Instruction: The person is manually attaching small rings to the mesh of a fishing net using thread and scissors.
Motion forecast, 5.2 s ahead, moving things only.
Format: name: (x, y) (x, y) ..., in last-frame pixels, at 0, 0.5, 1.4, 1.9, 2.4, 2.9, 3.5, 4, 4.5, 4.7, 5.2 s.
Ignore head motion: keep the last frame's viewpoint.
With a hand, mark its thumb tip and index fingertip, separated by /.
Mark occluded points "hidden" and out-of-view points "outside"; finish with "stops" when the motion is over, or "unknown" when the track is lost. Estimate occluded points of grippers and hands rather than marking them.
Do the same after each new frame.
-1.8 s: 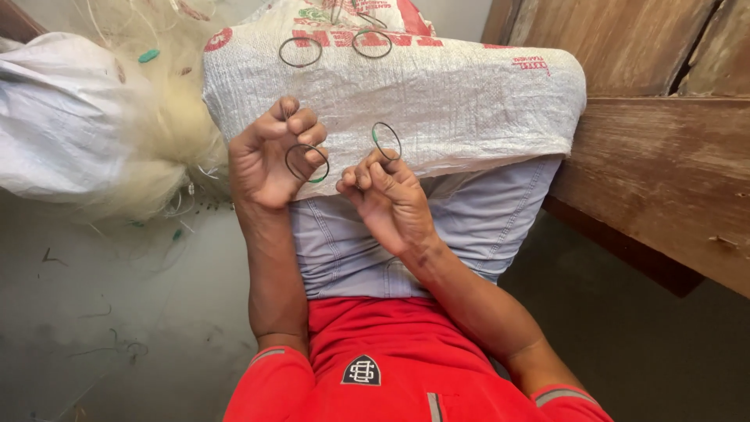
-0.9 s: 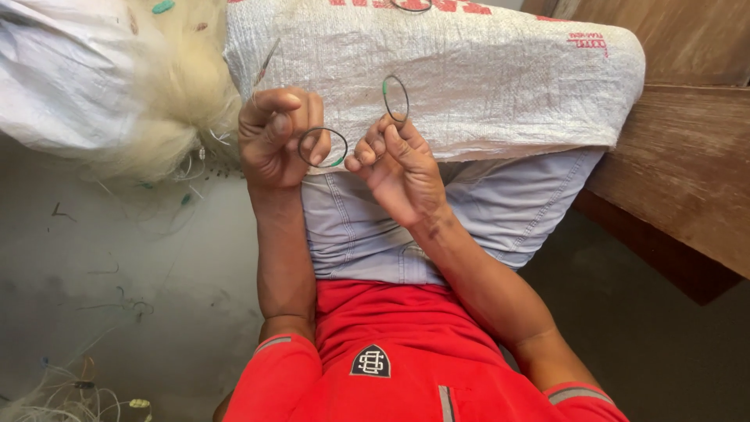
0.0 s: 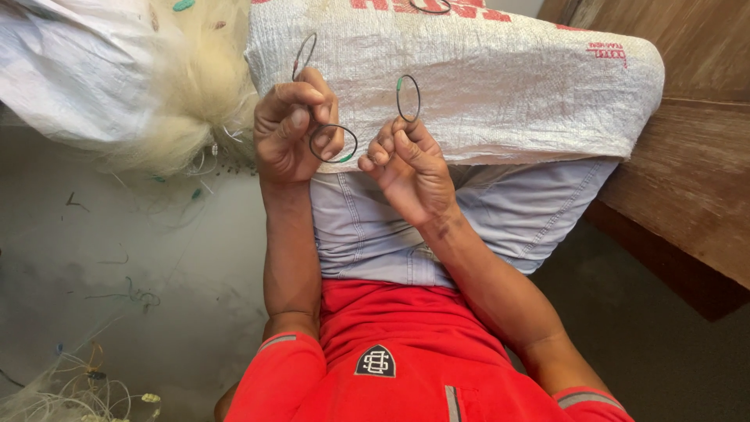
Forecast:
black-handled scissors: hidden hidden hidden hidden hidden hidden hidden (649, 245) (567, 238) (572, 257) (435, 142)
black ring with green band: (334, 143) (328, 133) (340, 102) (340, 68) (349, 79) (373, 88) (372, 86) (382, 95) (368, 90) (380, 94) (378, 87)
black ring with green band: (408, 98) (403, 81) (384, 40) (384, 40) (384, 40) (384, 40) (384, 40) (384, 40) (384, 40) (384, 40) hidden
black ring with red band: (305, 56) (291, 48) (296, 38) (301, 35) (297, 35) (313, 34) (323, 25) (329, 28) (321, 38) hidden hidden
left hand: (301, 115)/(313, 99) (303, 111)/(305, 87) (295, 111)/(291, 94) (293, 102)/(296, 93) (293, 99)/(300, 93) (322, 108)/(321, 104) (320, 103)/(317, 94) (333, 107)/(335, 101) (341, 112)/(334, 99) (352, 116)/(333, 103) (351, 107)/(341, 64)
right hand: (400, 139)/(401, 128) (390, 131)/(390, 116) (367, 100)/(353, 89) (395, 82)/(365, 57) (429, 162)/(410, 134) (560, 274)/(540, 255) (647, 251)/(653, 244) (653, 249)/(664, 240) (549, 257)/(567, 242) (552, 277)/(580, 255) (453, 178)/(428, 124)

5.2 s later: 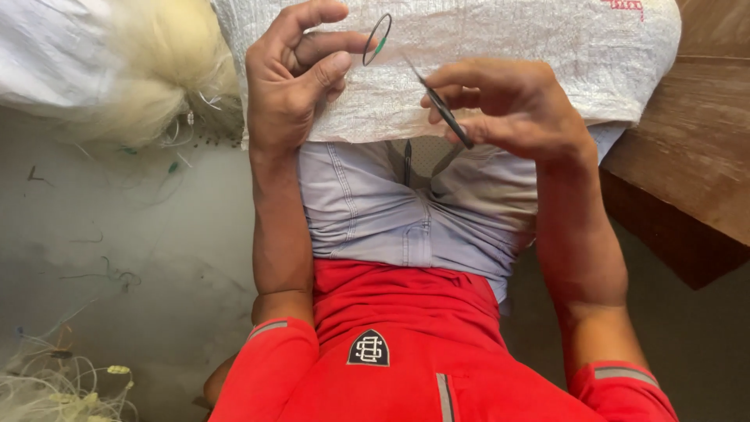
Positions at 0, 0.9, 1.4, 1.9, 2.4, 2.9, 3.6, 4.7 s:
black-handled scissors: (441, 103) (414, 84) (410, 82) (409, 82) (407, 83) (407, 82) (423, 119) (345, 95)
black ring with green band: (377, 40) (376, 36) (378, 36) (377, 36) (375, 39) (373, 40) (370, 44) (346, 46)
left hand: (348, 63)/(336, 12) (350, 67)/(338, 19) (353, 67)/(341, 23) (352, 69)/(340, 25) (350, 70)/(338, 27) (349, 70)/(343, 35) (338, 65)/(337, 45) (310, 62)/(318, 50)
right hand: (460, 142)/(433, 83) (439, 108)/(406, 76) (437, 100)/(404, 68) (436, 96)/(402, 72) (435, 100)/(403, 74) (431, 100)/(405, 70) (425, 147)/(417, 99) (343, 122)/(354, 81)

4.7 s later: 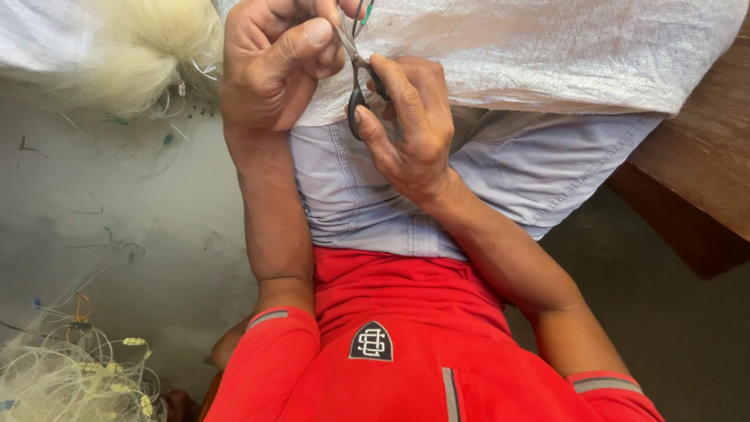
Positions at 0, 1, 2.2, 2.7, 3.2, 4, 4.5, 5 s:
black-handled scissors: (360, 73) (352, 71) (357, 67) (382, 89) (617, 255) hidden hidden hidden
black ring with green band: (363, 14) (362, 13) (366, 12) (375, 14) (389, 9) (410, 15) (429, 1) outside
left hand: (321, 33)/(330, 18) (320, 33)/(328, 18) (331, 38)/(333, 17) (326, 29)/(338, 13) outside (334, 10)/(327, 18) outside (339, 2)/(336, 6)
right hand: (356, 104)/(372, 57) (347, 99)/(365, 54) (351, 97)/(369, 52) (371, 101)/(392, 59) (594, 264)/(609, 237) (722, 191)/outside (726, 211)/(728, 210) outside

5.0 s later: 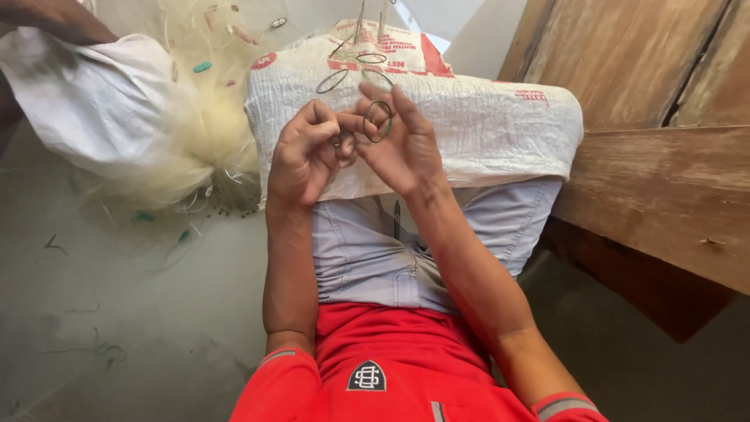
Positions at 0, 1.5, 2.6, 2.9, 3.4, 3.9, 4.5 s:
black ring with green band: (377, 121) (371, 126) (364, 119) (351, 102) (353, 120) (361, 120) (351, 125)
black ring with green band: (377, 81) (417, 88) (401, 76) (400, 82) (398, 93) (399, 101) (392, 108)
black ring with red band: (333, 81) (314, 75) (324, 87) (322, 84) (322, 89) (309, 82) (310, 81)
left hand: (331, 126)/(329, 128) (333, 135)/(320, 126) (319, 143)/(308, 132) (311, 138)/(300, 127) (295, 131)/(300, 137) (298, 134)/(302, 135) (291, 126)/(299, 134)
right hand: (399, 90)/(368, 85) (388, 122)/(389, 107) (399, 127)/(394, 129) (394, 135)/(391, 135) (382, 152)/(383, 150) (385, 158)/(386, 156) (372, 163)/(376, 159)

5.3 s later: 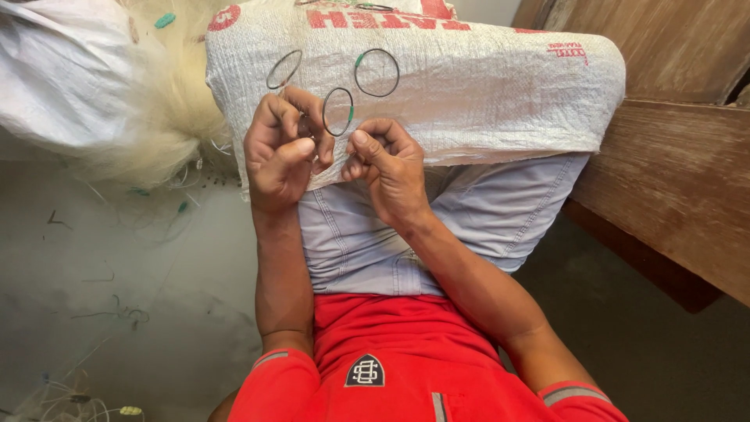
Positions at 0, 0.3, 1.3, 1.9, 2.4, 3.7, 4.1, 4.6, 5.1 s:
black ring with green band: (339, 111) (330, 106) (336, 117) (358, 97) (354, 93) (349, 110) stops
black ring with green band: (376, 73) (374, 75) (373, 85) (399, 66) (398, 68) (380, 69) (379, 53) stops
black ring with red band: (284, 69) (280, 68) (274, 63) (296, 56) (302, 50) (297, 72) (305, 73) stops
left hand: (305, 139)/(287, 131) (293, 134)/(277, 131) (275, 110)/(272, 122) (313, 121)/(303, 112) (318, 121)/(304, 117) (310, 137)/(299, 129) (320, 134)/(302, 130) (339, 140)/(303, 127) (326, 144)/(300, 126)
right hand: (361, 133)/(363, 129) (355, 136)/(360, 134) (372, 144)/(378, 142) (393, 121)/(397, 122) (393, 124)/(397, 124) (385, 144)/(387, 138) (442, 216)/(440, 211) (538, 252)/(542, 251) (673, 250)/(678, 253)

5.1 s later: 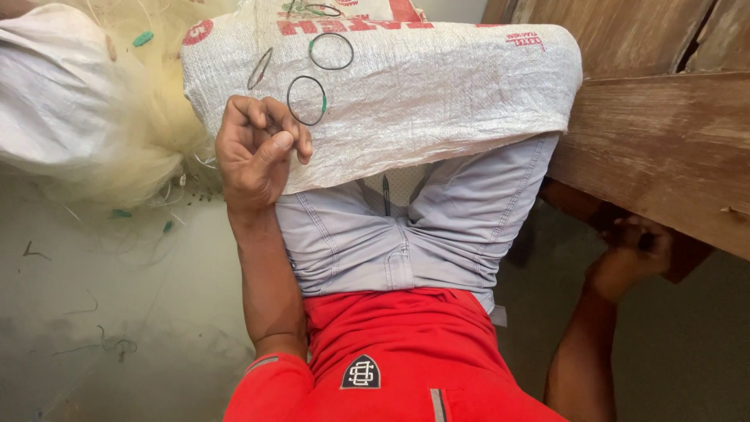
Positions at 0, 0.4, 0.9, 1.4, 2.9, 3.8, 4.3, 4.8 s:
black-handled scissors: hidden hidden hidden (635, 211) (313, 183) (313, 178) stops
black ring with green band: (307, 101) (305, 97) (317, 92) (306, 95) (301, 96) stops
left hand: (286, 140)/(258, 123) (283, 133)/(256, 119) (297, 129)/(271, 113) (285, 131)/(261, 119) (281, 135)/(257, 123) (284, 129)/(258, 123) stops
right hand: (637, 220)/(642, 223) (628, 219)/(649, 204) (644, 197)/(653, 184) (637, 201)/(649, 193) (326, 205)/(304, 179) (325, 195)/(304, 171) (323, 193)/(305, 167) (321, 196)/(307, 166)

